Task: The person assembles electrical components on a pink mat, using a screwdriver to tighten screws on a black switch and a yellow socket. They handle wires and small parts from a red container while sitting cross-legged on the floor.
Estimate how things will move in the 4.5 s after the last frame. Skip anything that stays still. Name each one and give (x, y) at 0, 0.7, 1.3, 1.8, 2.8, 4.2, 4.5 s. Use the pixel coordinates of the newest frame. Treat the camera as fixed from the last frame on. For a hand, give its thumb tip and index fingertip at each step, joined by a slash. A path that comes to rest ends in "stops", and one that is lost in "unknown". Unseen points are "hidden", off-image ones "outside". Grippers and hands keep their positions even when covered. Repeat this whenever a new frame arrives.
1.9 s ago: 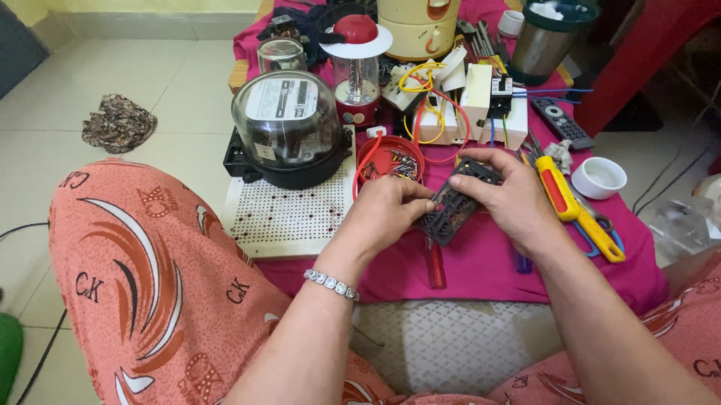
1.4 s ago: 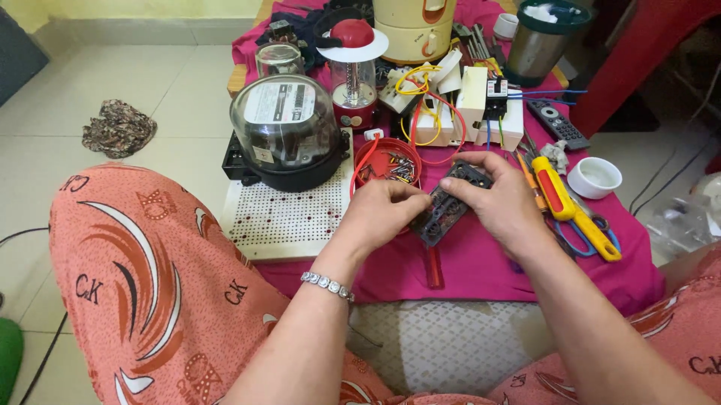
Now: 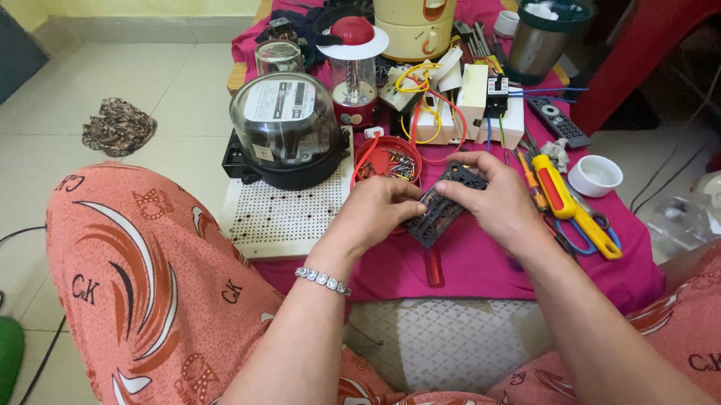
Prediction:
black socket base: (444, 205) (447, 202) (401, 159) (407, 165) (441, 177) stops
red-handled screwdriver: (433, 259) (433, 259) (433, 259) (462, 237) (549, 276) stops
left hand: (419, 214)/(424, 202) (422, 205)/(432, 184) (382, 176)/(386, 154) (387, 182)/(389, 158) (419, 198)/(426, 169) stops
right hand: (436, 193)/(447, 161) (446, 183)/(460, 152) (420, 236)/(441, 232) (478, 240)/(470, 233) (530, 285)/(516, 262) (544, 250)/(526, 268) (529, 271)/(521, 263)

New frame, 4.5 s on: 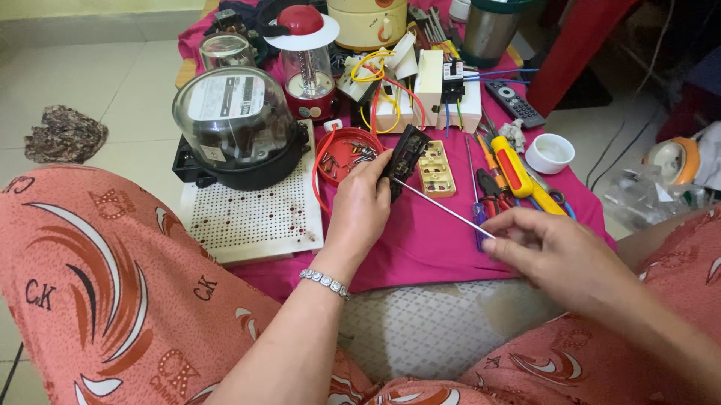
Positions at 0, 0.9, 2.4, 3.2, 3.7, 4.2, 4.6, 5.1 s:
red-handled screwdriver: (487, 235) (476, 245) (477, 236) (473, 239) (476, 232) (470, 235) (461, 238) (470, 242)
right hand: (490, 246)/(483, 240) (479, 258)/(468, 245) (485, 253)/(474, 234) (478, 255)/(465, 229) (490, 251)/(474, 232) (483, 255)/(466, 230) (470, 254)/(451, 240) (487, 240)/(480, 265)

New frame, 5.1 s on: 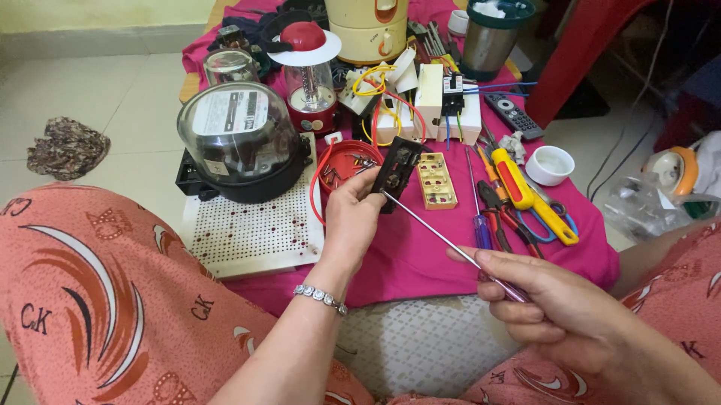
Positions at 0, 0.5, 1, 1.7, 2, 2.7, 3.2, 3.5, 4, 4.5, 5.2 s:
black socket base: (397, 172) (357, 165) (372, 171) (373, 177) (373, 175) (377, 183) (374, 170) (375, 169) hidden hidden hidden
yellow socket cover: (436, 181) (436, 181) (436, 181) (442, 165) (445, 175) (396, 176) (396, 176) (397, 177) (296, 154) (298, 149) (361, 177)
red-handled screwdriver: (471, 260) (472, 252) (423, 250) (360, 248) stops
red round dish of screws: (348, 164) (348, 164) (348, 164) (348, 164) (348, 164) (348, 164) (348, 164) (348, 164) (352, 174) (358, 185) (422, 212)
left hand: (379, 199)/(387, 170) (356, 180)/(346, 162) (364, 166)/(358, 158) (354, 173)/(355, 164) (354, 172)/(355, 163) (368, 166)/(371, 159) (401, 184)/(381, 159) (399, 185)/(379, 161) (288, 152)/(272, 144) (298, 150)/(281, 136) (357, 175)/(340, 166)
right hand: (488, 255)/(481, 281) (483, 255)/(475, 235) (421, 214)/(427, 204) (442, 197)/(455, 189) (449, 177)/(466, 167) (405, 187)/(411, 173) (403, 187)/(414, 172) (405, 187)/(415, 173) (373, 199)/(369, 184) (378, 193)/(386, 193) (443, 225)/(455, 225)

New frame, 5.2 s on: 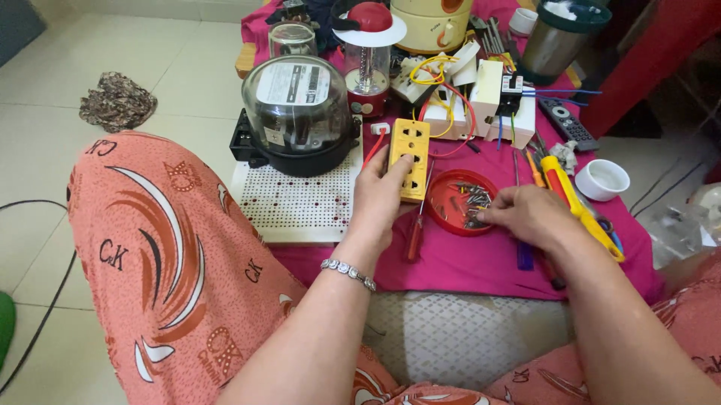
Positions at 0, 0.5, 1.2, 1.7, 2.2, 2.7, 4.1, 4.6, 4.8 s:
yellow socket cover: (409, 160) (395, 157) (397, 164) (398, 166) (397, 166) (435, 170) (400, 156) (390, 155) (393, 154)
left hand: (407, 157)/(386, 147) (394, 156)/(370, 144) (402, 162)/(380, 152) (403, 162)/(379, 154) (403, 163)/(379, 152) (441, 176)/(421, 156) (402, 152)/(387, 148) (388, 148)/(374, 147) (391, 149)/(378, 147)
right hand: (481, 218)/(492, 221) (483, 227)/(483, 223) (462, 224)/(445, 222) (462, 224)/(454, 216) (442, 220)/(437, 213) (464, 165)/(463, 159) (455, 207)/(454, 199) (438, 219)/(431, 210) (439, 224)/(435, 212)

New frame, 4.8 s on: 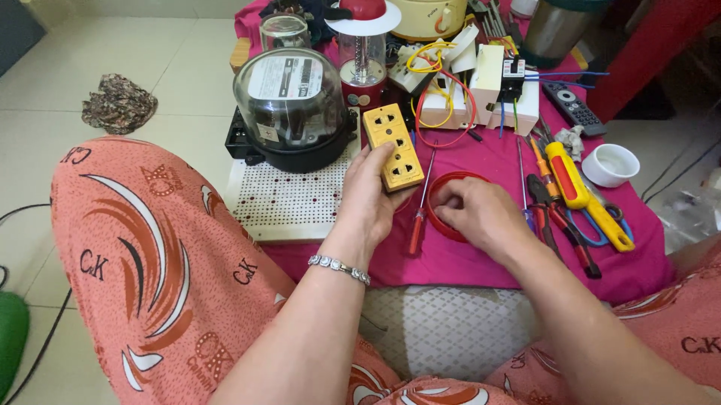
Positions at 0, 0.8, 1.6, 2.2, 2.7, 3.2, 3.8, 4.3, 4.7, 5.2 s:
black socket base: hidden (406, 143) hidden hidden (366, 128) (358, 135) (363, 133) (369, 136) (372, 136) (382, 134)
yellow socket cover: (392, 147) (429, 154) (437, 154) (382, 129) (390, 136) (381, 144) (384, 144) (389, 147) (392, 147) (401, 146)
red-handled screwdriver: (419, 216) (419, 216) (419, 216) (419, 216) (435, 210) (465, 204) (555, 200) (542, 196) (543, 197) (555, 198)
left hand: (389, 142)/(377, 140) (428, 157)/(411, 145) (431, 153)/(419, 144) (393, 136)/(353, 120) (401, 144)/(362, 125) (396, 154)/(367, 132) (389, 159)/(374, 133) (394, 162)/(379, 133) (396, 164)/(384, 135) (400, 166)/(388, 132)
right hand: (442, 217)/(438, 206) (446, 177)/(444, 170) (447, 165)/(458, 159) (443, 236)/(438, 234) (412, 233)/(432, 194) (473, 211)/(465, 205) (516, 217)/(513, 196) (510, 218)/(502, 196) (511, 217)/(504, 196) (525, 213)/(511, 201)

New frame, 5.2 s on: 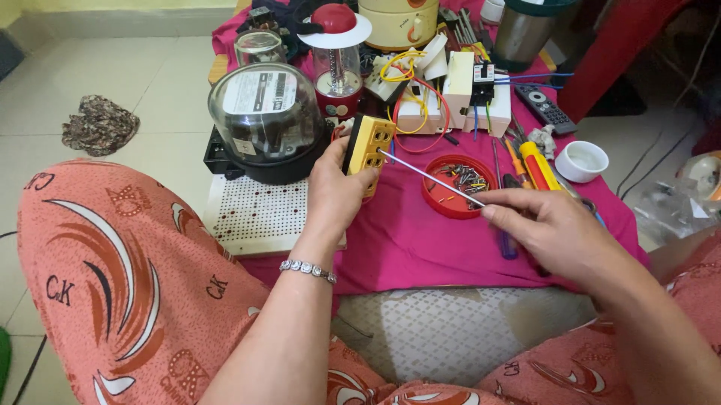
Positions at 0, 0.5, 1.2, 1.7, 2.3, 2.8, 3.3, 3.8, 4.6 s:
black socket base: (351, 145) (354, 143) (357, 142) (353, 143) (352, 141) (356, 143) (361, 142) (353, 137) (383, 155)
yellow socket cover: (371, 155) (371, 150) (374, 149) (371, 153) (369, 152) (374, 150) (381, 150) (374, 147) (422, 173)
red-handled screwdriver: (475, 201) (475, 204) (484, 196) (483, 194) (472, 208) (477, 220) (477, 220) (475, 222) (444, 213)
left hand: (371, 175)/(358, 142) (373, 173)/(361, 143) (371, 176)/(363, 143) (369, 177)/(358, 140) (368, 175)/(358, 139) (367, 179)/(364, 141) (372, 180)/(372, 141) (379, 163)/(365, 132) (444, 185)/(410, 168)
right hand: (492, 215)/(479, 204) (488, 217)/(491, 222) (500, 203)/(487, 201) (487, 218)/(479, 197) (478, 221)/(459, 208) (486, 222)/(456, 216) (478, 238)/(446, 222) (458, 240)/(442, 236) (441, 188)/(442, 194)

